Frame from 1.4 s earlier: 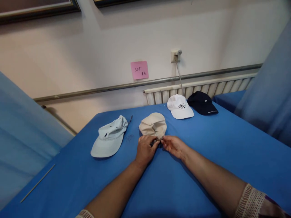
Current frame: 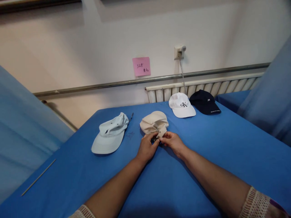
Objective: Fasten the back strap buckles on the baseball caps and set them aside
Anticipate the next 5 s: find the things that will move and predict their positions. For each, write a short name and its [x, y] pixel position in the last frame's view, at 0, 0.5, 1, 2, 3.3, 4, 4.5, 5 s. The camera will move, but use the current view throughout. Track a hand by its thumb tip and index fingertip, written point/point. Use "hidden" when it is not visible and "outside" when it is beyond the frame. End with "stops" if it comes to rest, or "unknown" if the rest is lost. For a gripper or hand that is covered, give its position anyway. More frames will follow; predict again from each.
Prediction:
right hand: [159, 138]/[160, 137] [161, 139]/[160, 138] [157, 140]/[160, 139] [159, 139]/[158, 139] [163, 134]/[162, 130] [162, 134]/[163, 134] [161, 136]/[161, 134] [160, 138]/[160, 134]

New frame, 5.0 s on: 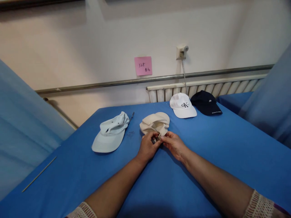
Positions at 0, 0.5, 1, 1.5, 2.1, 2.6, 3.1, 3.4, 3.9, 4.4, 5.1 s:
left hand: [162, 140]/[160, 135] [164, 142]/[161, 136] [161, 139]/[161, 140] [161, 138]/[160, 140] [158, 140]/[158, 144] [157, 141]/[157, 145] [159, 139]/[159, 142] [159, 139]/[158, 143] [160, 138]/[159, 141] [161, 138]/[160, 142] [160, 136]/[157, 143]
right hand: [161, 137]/[161, 134] [163, 136]/[166, 138] [162, 136]/[166, 136] [160, 139]/[163, 137] stops

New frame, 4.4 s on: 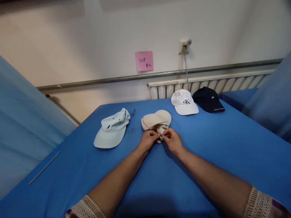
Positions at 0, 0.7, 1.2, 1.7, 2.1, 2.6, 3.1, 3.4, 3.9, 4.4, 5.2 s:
left hand: [162, 135]/[160, 139] [161, 133]/[158, 139] [160, 136]/[159, 133] [161, 137]/[160, 133] [161, 136]/[161, 134] [162, 136]/[160, 133] [162, 136]/[162, 134] [162, 135]/[161, 135] [161, 137]/[161, 133] [162, 137]/[162, 136] [164, 138]/[166, 133]

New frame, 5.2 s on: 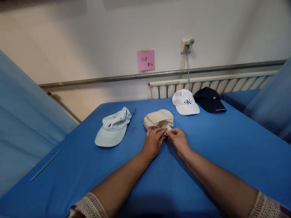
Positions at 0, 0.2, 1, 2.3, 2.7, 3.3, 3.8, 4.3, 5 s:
beige baseball cap: [159, 121] [159, 121] [158, 121] [158, 122] [159, 122] [159, 121] [159, 122] [161, 122] [163, 128]
left hand: [164, 137]/[167, 132] [163, 135]/[167, 133] [162, 133]/[165, 133] [163, 137]/[165, 135] [163, 138]/[164, 136] [160, 136]/[160, 135] [160, 136]/[160, 133] [160, 138]/[164, 139] [156, 132]/[155, 129]
right hand: [164, 131]/[169, 134] [166, 130]/[171, 129] [164, 134]/[163, 134] [167, 130]/[169, 128] [166, 130]/[169, 127] [166, 133]/[169, 128] [169, 127]/[168, 128] [172, 126]/[172, 126] [173, 127]/[172, 124]

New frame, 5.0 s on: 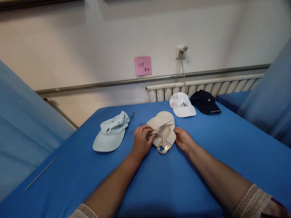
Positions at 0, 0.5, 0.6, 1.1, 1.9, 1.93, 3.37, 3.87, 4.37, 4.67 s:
beige baseball cap: [161, 131] [164, 133] [163, 135] [165, 140] [165, 138] [165, 136] hidden [239, 129] stops
light blue baseball cap: [111, 131] [111, 131] [111, 131] [111, 131] [111, 131] [111, 131] [111, 131] [111, 131] [112, 130] [120, 122]
left hand: [154, 135]/[153, 132] [150, 131]/[150, 132] [150, 131]/[150, 133] [147, 134]/[147, 136] [142, 130]/[142, 128] [141, 129]/[141, 127] [152, 141]/[152, 141] [140, 134]/[141, 130] [114, 128]/[115, 125] [119, 126]/[121, 122]
right hand: [171, 129]/[170, 126] [173, 124]/[169, 127] [172, 126]/[170, 129] [180, 119]/[179, 123] [185, 124]/[185, 125] [186, 124]/[186, 124] unknown

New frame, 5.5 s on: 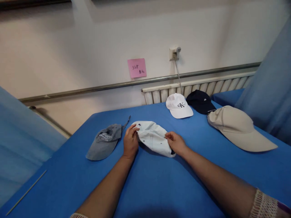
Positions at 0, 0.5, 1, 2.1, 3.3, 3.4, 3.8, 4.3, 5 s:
left hand: [136, 132]/[139, 129] [138, 132]/[139, 131] [150, 143]/[153, 133] [139, 133]/[141, 130] [152, 146]/[156, 141] [158, 153]/[163, 149] stops
right hand: [166, 141]/[164, 137] [170, 136]/[169, 134] [169, 142]/[166, 139] [167, 143]/[164, 141] [169, 142]/[163, 144] [167, 143]/[162, 144] [166, 160]/[161, 147] [167, 156]/[164, 151] [169, 153]/[163, 149]

